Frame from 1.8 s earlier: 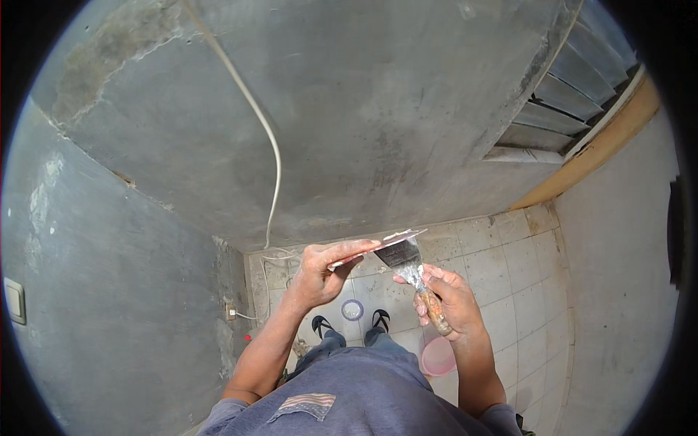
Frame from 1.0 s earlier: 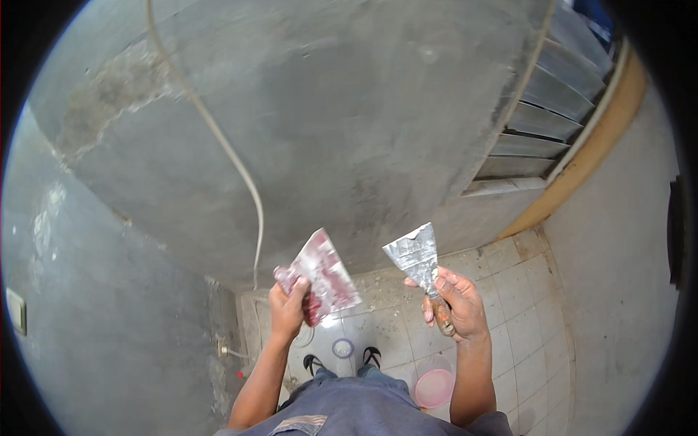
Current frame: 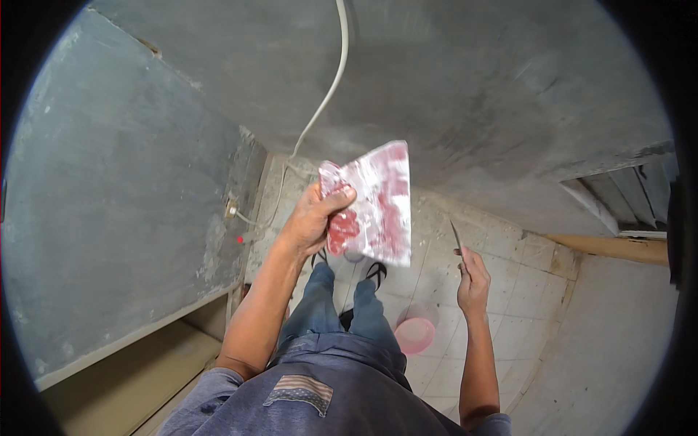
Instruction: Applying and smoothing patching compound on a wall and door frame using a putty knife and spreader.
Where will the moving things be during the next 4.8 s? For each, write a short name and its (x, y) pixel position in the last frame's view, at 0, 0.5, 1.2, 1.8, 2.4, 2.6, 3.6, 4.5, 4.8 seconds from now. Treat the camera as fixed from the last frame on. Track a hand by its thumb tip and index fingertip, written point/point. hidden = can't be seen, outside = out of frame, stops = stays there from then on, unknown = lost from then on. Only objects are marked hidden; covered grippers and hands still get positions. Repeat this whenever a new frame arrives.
red plastic spreader: (371, 205) (324, 235) (313, 248) (307, 249) (309, 250) (307, 250) (401, 200) (438, 199) (455, 242)
metal putty knife with wooden handle: (459, 244) (379, 276) (359, 266) (355, 264) (355, 265) (351, 266) (441, 235) (432, 315) (460, 298)
left hand: (351, 193)/(357, 187) (312, 232)/(314, 229) (307, 243)/(307, 242) (299, 246)/(300, 245) (300, 247)/(302, 245) (299, 246)/(301, 244) (385, 181)/(390, 180) (408, 200)/(412, 193) (419, 231)/(455, 235)
right hand: (463, 265)/(456, 248) (382, 282)/(378, 285) (361, 272)/(362, 271) (359, 269)/(356, 268) (358, 270)/(357, 269) (355, 270)/(352, 271) (451, 246)/(444, 228) (447, 326)/(436, 313) (476, 305)/(465, 293)

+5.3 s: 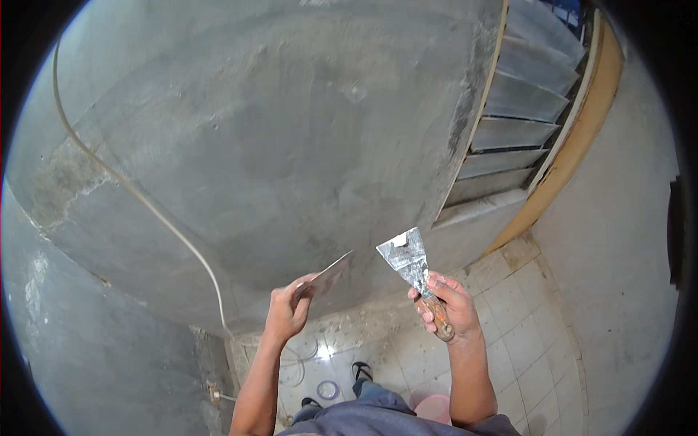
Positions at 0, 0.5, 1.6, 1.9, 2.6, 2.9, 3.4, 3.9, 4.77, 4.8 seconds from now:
red plastic spreader: (326, 278) (294, 313) (280, 338) (278, 335) (289, 332) (299, 317) (304, 317) (293, 324) stops
metal putty knife with wooden handle: (419, 279) (444, 161) (461, 108) (450, 113) (459, 104) (458, 145) (479, 121) (459, 103) (477, 111) (481, 111)
left hand: (312, 295)/(319, 279) (282, 316)/(282, 320) (268, 339)/(266, 337) (266, 335)/(266, 332) (276, 330)/(277, 327) (283, 315)/(283, 314) (289, 315)/(289, 313) (278, 322)/(281, 314) stops
right hand: (431, 279)/(416, 285) (452, 162)/(441, 158) (449, 113)/(458, 111) (439, 122)/(450, 117) (461, 114)/(458, 115) (461, 140)/(449, 140) (483, 120)/(473, 122) (449, 106)/(441, 115) (482, 115)/(473, 121) (483, 113)/(474, 117)

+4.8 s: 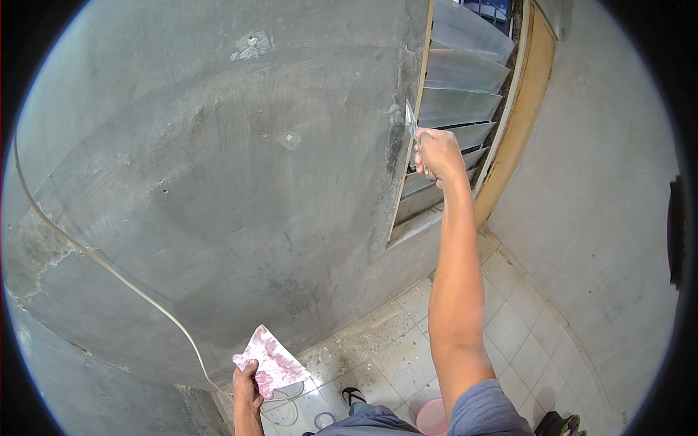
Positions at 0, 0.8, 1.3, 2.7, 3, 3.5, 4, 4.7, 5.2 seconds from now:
red plastic spreader: (269, 362) (273, 361) (264, 347) (225, 332) (261, 351) (250, 349) (232, 374) (203, 412) (191, 413)
metal putty knife with wooden handle: (414, 131) (380, 149) (335, 257) (321, 358) (313, 359) (309, 350) (255, 262) (192, 206) (182, 211)
left hand: (254, 363)/(256, 356) (258, 361)/(261, 354) (241, 349)/(247, 336) (213, 342)/(216, 336) (250, 366)/(248, 350) (244, 376)/(247, 354) (228, 383)/(229, 380) (196, 417)/(198, 416) (183, 415)/(184, 412)
right hand: (417, 133)/(409, 138) (385, 156)/(381, 155) (354, 257)/(335, 256) (331, 345)/(317, 349) (319, 349)/(306, 354) (318, 339)/(302, 347) (263, 257)/(246, 260) (180, 220)/(199, 202) (177, 221)/(195, 203)

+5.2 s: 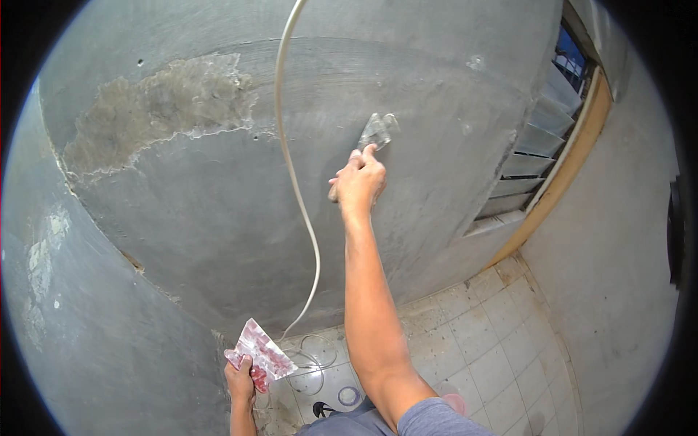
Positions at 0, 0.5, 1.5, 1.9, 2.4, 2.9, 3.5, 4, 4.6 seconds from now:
red plastic spreader: (260, 355) (267, 355) (291, 346) (299, 339) (303, 341) (303, 340) (319, 337) (374, 295) (381, 283)
metal putty knife with wooden handle: (366, 146) (398, 142) (416, 138) (430, 145) (433, 152) (428, 156) (425, 198) (417, 268) (436, 279)
left hand: (250, 356)/(251, 354) (255, 355)/(254, 350) (278, 350)/(276, 345) (287, 342)/(283, 336) (291, 344)/(289, 338) (292, 344)/(289, 338) (305, 338)/(304, 331) (355, 289)/(355, 281) (364, 275)/(364, 268)
right hand: (364, 152)/(376, 145) (392, 149)/(395, 144) (428, 156)/(414, 131) (444, 167)/(428, 137) (444, 174)/(430, 145) (441, 174)/(426, 147) (436, 214)/(429, 198) (434, 273)/(420, 265) (447, 283)/(437, 272)

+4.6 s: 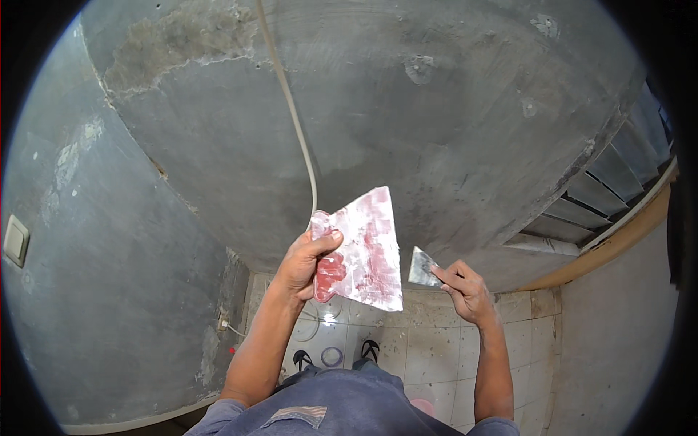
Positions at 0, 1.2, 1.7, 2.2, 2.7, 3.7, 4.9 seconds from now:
red plastic spreader: (359, 252) (344, 265) (240, 278) (288, 231) (339, 197) (295, 196) (266, 197)
metal putty knife with wooden handle: (433, 275) (411, 296) (309, 195) (344, 126) (367, 125) (355, 101) (320, 76)
long white electrical cable: (302, 142) (302, 142) (302, 142) (302, 142) (303, 89) (239, 101) (200, 115)
left hand: (340, 236)/(348, 229) (326, 286)/(341, 269) (231, 286)/(235, 287) (272, 232)/(279, 218) (326, 186)/(331, 184) (274, 186)/(282, 178) (245, 189)/(252, 180)
right hand: (444, 285)/(438, 267) (427, 292)/(409, 308) (329, 190)/(309, 207) (359, 126)/(339, 123) (381, 124)/(363, 120) (368, 95)/(351, 100) (357, 95)/(315, 73)

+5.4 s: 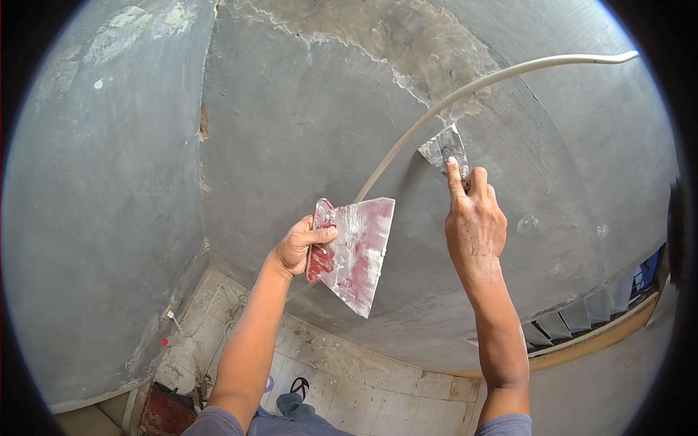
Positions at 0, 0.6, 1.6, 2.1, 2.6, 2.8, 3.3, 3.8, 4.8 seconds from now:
red plastic spreader: (352, 253) (352, 254) (325, 243) (290, 292) (260, 288) (253, 285) (246, 276) (248, 285) (267, 287)
metal putty knife with wooden handle: (452, 163) (458, 171) (481, 290) (528, 298) (580, 229) (583, 221) (570, 226) (577, 231) (582, 217)
long white electrical cable: (396, 150) (405, 150) (413, 114) (421, 153) stops
left hand: (333, 232)/(343, 223) (332, 232)/(343, 222) (312, 224)/(325, 212) (280, 277)/(292, 263) (244, 276)/(255, 268) (238, 274)/(249, 265) (229, 265)/(240, 260) (232, 272)/(244, 266) (255, 271)/(267, 266)
right hand: (466, 200)/(456, 166) (470, 208)/(463, 173) (471, 312)/(480, 297) (532, 304)/(527, 297) (567, 240)/(581, 231) (569, 229)/(585, 221) (561, 236)/(574, 225) (574, 242)/(579, 230) (576, 235)/(581, 218)

